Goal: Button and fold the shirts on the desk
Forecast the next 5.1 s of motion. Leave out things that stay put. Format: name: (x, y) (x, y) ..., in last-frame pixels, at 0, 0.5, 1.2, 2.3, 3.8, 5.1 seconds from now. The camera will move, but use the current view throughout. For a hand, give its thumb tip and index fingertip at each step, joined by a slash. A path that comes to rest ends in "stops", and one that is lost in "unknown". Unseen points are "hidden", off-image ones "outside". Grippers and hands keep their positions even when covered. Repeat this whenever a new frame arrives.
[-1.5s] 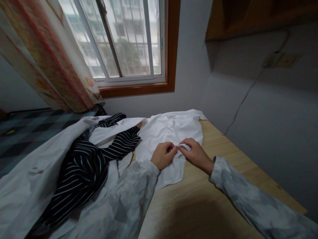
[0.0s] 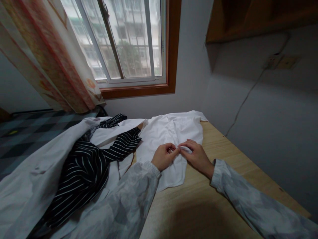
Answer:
white button-up shirt: (174, 139) (174, 139) (174, 139) (174, 139) (174, 138) (174, 146)
left hand: (181, 149)/(177, 153) (179, 150)/(178, 150) (178, 148)/(179, 151) (180, 148)/(179, 150) (181, 148)/(178, 148) (154, 164)/(152, 154)
right hand: (179, 149)/(178, 149) (180, 147)/(178, 148) (179, 149)/(179, 147) (180, 150)/(176, 148) (182, 147)/(180, 147) (230, 143)/(227, 145)

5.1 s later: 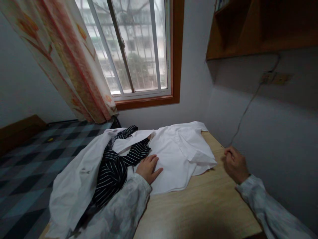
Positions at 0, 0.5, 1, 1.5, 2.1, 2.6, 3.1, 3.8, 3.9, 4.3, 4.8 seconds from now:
white button-up shirt: (178, 154) (174, 156) (179, 154) (180, 156) (173, 164) (164, 159) (161, 156) (170, 158) (170, 159) (172, 157) (166, 156)
left hand: (162, 169)/(160, 160) (160, 164)/(158, 166) (179, 179)/(179, 162) (177, 184)/(178, 165) (172, 149)/(171, 151) (162, 164)/(165, 159) unknown
right hand: (225, 153)/(223, 155) (190, 159)/(190, 158) (199, 147)/(198, 143) (209, 139)/(210, 139) (177, 157)/(176, 157) (188, 146)/(184, 142) (185, 143)/(177, 140) (183, 142)/(182, 139) (185, 143)/(183, 139) (180, 144)/(179, 138) (176, 142)/(174, 135)

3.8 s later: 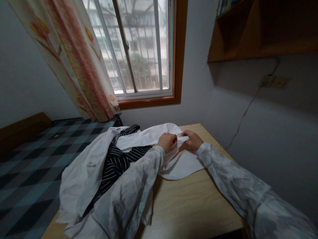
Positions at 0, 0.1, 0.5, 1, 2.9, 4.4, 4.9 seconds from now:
white button-up shirt: (170, 155) (170, 156) (172, 154) (167, 153) (163, 149) (178, 140) (178, 148)
left hand: (176, 143)/(176, 143) (178, 143)/(177, 141) (173, 144)/(173, 144) (167, 147)/(169, 147) (142, 138)/(134, 140) (137, 132)/(131, 133) (156, 161)/(157, 145)
right hand: (183, 141)/(182, 138) (184, 142)/(183, 138) (180, 143)/(179, 136) (176, 141)/(174, 134) (199, 133)/(206, 132) (220, 108)/(224, 106) unknown

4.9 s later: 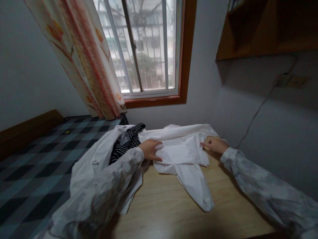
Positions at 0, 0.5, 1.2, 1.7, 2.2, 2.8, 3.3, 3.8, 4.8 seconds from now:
white button-up shirt: (183, 147) (183, 149) (190, 149) (188, 145) (186, 145) (198, 158) (196, 164) (191, 166) (193, 165)
left hand: (160, 160)/(162, 144) (152, 156)/(152, 155) (173, 175)/(180, 161) (167, 153)/(169, 154) (161, 160)/(164, 158) (164, 168)/(166, 169) (176, 186)/(173, 180) (162, 181)/(155, 182) (165, 168)/(162, 169)

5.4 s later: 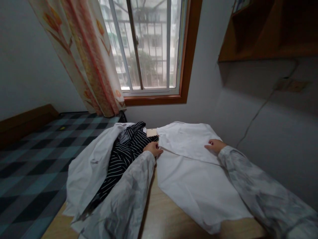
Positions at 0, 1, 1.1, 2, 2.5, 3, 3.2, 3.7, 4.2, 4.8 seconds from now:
white button-up shirt: (191, 166) (188, 165) (182, 167) (182, 163) (189, 167) (193, 171) (193, 170) (195, 170) (193, 169) (192, 169)
left hand: (162, 150)/(158, 149) (158, 146)/(155, 146) (158, 146)/(155, 147) (154, 148)/(154, 148) (154, 145)/(153, 148) (158, 150)/(153, 153) (154, 150)/(151, 150) (174, 155)/(172, 146) stops
right hand: (205, 146)/(209, 147) (176, 135)/(178, 132) (169, 131)/(170, 131) (166, 141)/(165, 133) (201, 155)/(198, 145) (217, 151)/(220, 146) (216, 152)/(219, 148) (220, 131)/(220, 133) (215, 128)/(215, 124) (198, 139)/(198, 139)

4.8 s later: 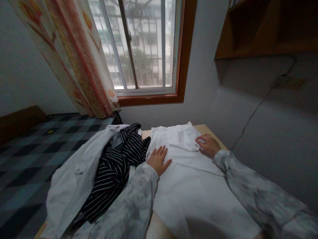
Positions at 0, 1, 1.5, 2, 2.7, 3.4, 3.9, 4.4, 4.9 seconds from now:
white button-up shirt: (190, 174) (189, 174) (186, 176) (189, 182) (188, 175) (191, 176) stops
left hand: (170, 160)/(169, 149) (167, 148)/(165, 142) (165, 145)/(167, 144) (163, 160)/(161, 155) (156, 158)/(153, 161) (157, 146)/(151, 147) (154, 146)/(151, 148) (172, 152)/(167, 154) (182, 160)/(183, 151)
right hand: (196, 141)/(196, 141) (183, 138)/(185, 141) (177, 140)/(176, 139) (181, 167)/(171, 156) (212, 140)/(210, 136) (209, 134)/(210, 138) (210, 135)/(211, 137) (211, 135)/(211, 137) (190, 149)/(187, 140)

